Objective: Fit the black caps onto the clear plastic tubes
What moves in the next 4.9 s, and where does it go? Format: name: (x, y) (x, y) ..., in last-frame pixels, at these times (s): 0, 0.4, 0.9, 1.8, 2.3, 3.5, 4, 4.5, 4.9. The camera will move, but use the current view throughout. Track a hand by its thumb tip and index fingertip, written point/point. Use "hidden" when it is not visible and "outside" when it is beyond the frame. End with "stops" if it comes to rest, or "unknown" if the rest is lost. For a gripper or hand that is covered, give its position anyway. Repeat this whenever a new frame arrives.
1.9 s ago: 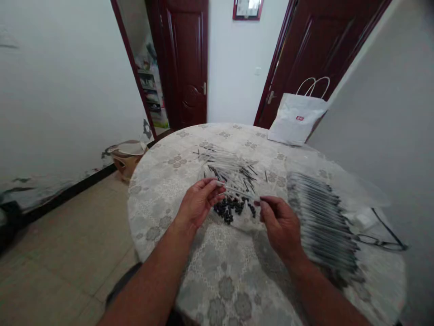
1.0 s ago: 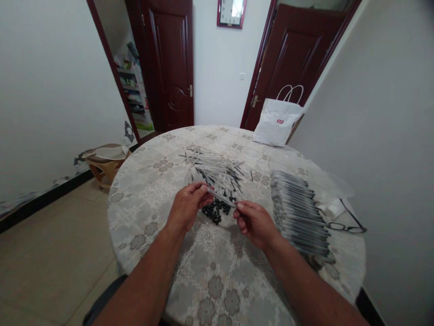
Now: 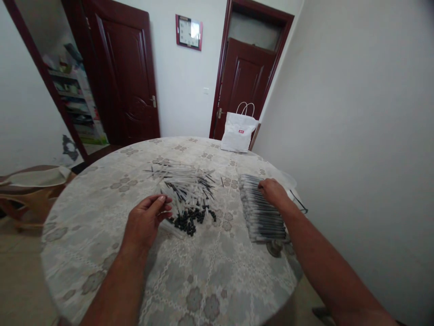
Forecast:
clear plastic pen tube: hidden hidden hidden hidden (165, 204) (158, 204) (159, 203) (167, 206) (180, 210)
left hand: (167, 197)/(166, 198) (160, 197)/(159, 197) (156, 197)/(157, 197) (155, 197)/(155, 198) (173, 200)/(175, 204) (150, 197)/(151, 201) (157, 197)/(156, 200) (172, 200)/(170, 202) (182, 207)/(181, 209)
right hand: (262, 188)/(260, 188) (263, 187)/(260, 187) (201, 222)/(201, 220) (189, 225)/(192, 226) (187, 224)/(186, 219) (195, 221)/(195, 221) (198, 220)/(198, 221) (197, 219)/(196, 220) (192, 219)/(196, 216)

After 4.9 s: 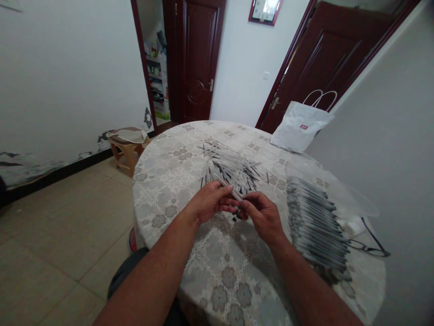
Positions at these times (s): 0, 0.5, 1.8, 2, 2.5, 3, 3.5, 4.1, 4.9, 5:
clear plastic pen tube: (231, 189) (215, 178) (225, 183) (226, 183) (226, 184) (226, 183) (228, 186) stops
small black pen cap: hidden (239, 212) (245, 193) (244, 193) (245, 194) (247, 194) stops
left hand: (235, 186)/(231, 189) (217, 172)/(218, 174) (232, 184)/(230, 183) (233, 184)/(231, 183) (234, 186)/(234, 184) (235, 187)/(234, 185) (236, 188)/(236, 187) stops
right hand: (242, 202)/(243, 200) (245, 216)/(240, 214) (245, 197)/(248, 195) (244, 197)/(247, 195) (246, 198)/(247, 194) (249, 198)/(249, 196) (251, 198)/(248, 200) (249, 200)/(249, 199) (252, 197)/(248, 210) (250, 199)/(248, 206)

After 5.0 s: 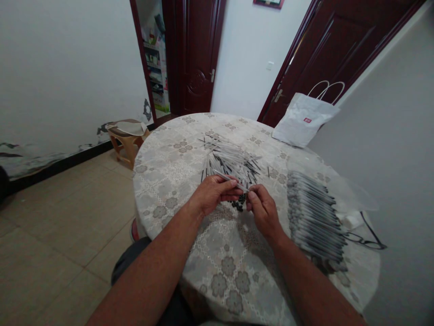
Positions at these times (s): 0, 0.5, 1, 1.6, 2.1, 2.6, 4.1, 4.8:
clear plastic pen tube: (229, 180) (229, 180) (244, 177) (255, 171) (258, 169) (252, 172) (234, 180) (230, 182)
clear plastic pen tube: hidden hidden hidden hidden hidden (224, 170) (225, 190) (225, 191)
left hand: (238, 182)/(238, 182) (238, 182)/(238, 184) (210, 172)/(212, 172) (224, 183)/(225, 179) (235, 180)/(234, 181) (230, 179)/(230, 182) (217, 175)/(213, 172) (215, 173)/(214, 170)
right hand: (251, 192)/(248, 199) (249, 191)/(245, 199) (258, 187)/(253, 188) (266, 182)/(264, 179) (270, 180)/(268, 178) (265, 182)/(262, 180) (255, 190)/(254, 187) (247, 195)/(246, 192)

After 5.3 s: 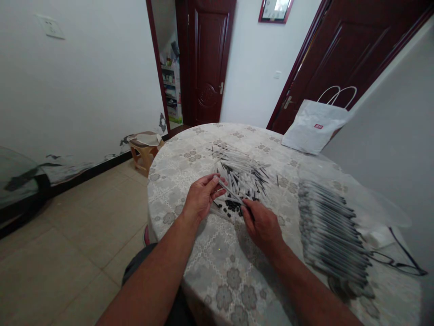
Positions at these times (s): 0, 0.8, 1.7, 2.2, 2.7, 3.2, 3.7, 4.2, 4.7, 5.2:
clear plastic pen tube: (229, 190) (231, 193) (328, 200) hidden hidden hidden hidden hidden hidden hidden
clear plastic pen tube: (226, 198) (226, 198) (232, 196) (229, 198) (224, 196) (231, 194) (219, 185) (220, 195) stops
left hand: (219, 178)/(220, 176) (223, 178)/(222, 177) (225, 183)/(223, 181) (219, 180)/(217, 179) (215, 179)/(215, 179) (234, 191)/(234, 192) (217, 178)/(216, 183) (221, 181)/(220, 183) (223, 183)/(222, 184) (220, 180)/(219, 184)
right hand: (244, 209)/(240, 202) (241, 204)/(240, 209) (337, 208)/(333, 205) (312, 202)/(307, 199) (246, 205)/(245, 205) (243, 206)/(240, 201) (272, 201)/(273, 201) stops

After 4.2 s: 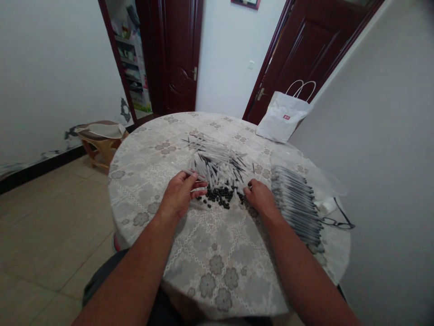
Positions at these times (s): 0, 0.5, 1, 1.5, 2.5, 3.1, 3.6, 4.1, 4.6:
clear plastic pen tube: (198, 188) (198, 188) (196, 188) (192, 175) (206, 181) (192, 175) (190, 175) (203, 180) (203, 181)
thin black-ink pen refill: hidden hidden (253, 171) (252, 170) (218, 186) hidden hidden hidden hidden
small black pen cap: hidden hidden hidden hidden hidden hidden (213, 191) (221, 188) (222, 188)
left hand: (199, 174)/(197, 176) (200, 175)/(199, 177) (197, 173)/(197, 177) (195, 172)/(195, 176) (205, 177)/(204, 178) (200, 174)/(201, 178) (201, 177)/(201, 177) (212, 184)/(209, 181) (213, 186)/(212, 183)
right hand: (247, 188)/(249, 187) (248, 189)/(251, 189) (250, 188)/(251, 190) (247, 181)/(245, 178) (229, 191)/(229, 190) (213, 206)/(207, 205) (217, 196)/(214, 192) (223, 192)/(222, 189) (223, 191)/(223, 188)

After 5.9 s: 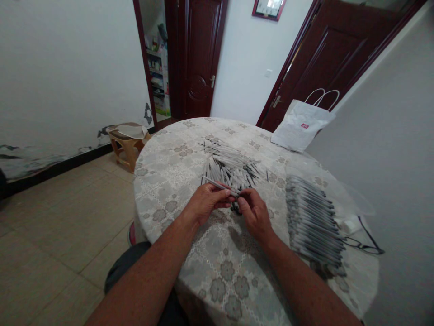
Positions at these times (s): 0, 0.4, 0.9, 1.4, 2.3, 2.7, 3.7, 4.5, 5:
clear plastic pen tube: (220, 186) (220, 185) (221, 186) (223, 186) (252, 172) (253, 174) (232, 188) (234, 187) (237, 185)
left hand: (233, 192)/(230, 189) (233, 193)/(231, 190) (233, 193)/(230, 191) (229, 186)/(230, 194) (231, 190)/(232, 190) (232, 190)/(232, 192) (245, 204)/(242, 204) (242, 204)/(241, 204) (236, 197)/(236, 198)
right hand: (240, 199)/(239, 199) (242, 199)/(239, 206) (240, 199)/(238, 206) (238, 200)/(234, 198) (261, 186)/(258, 183) (263, 186)/(259, 182) (246, 200)/(243, 196) (245, 198)/(246, 197) (249, 196)/(249, 194)

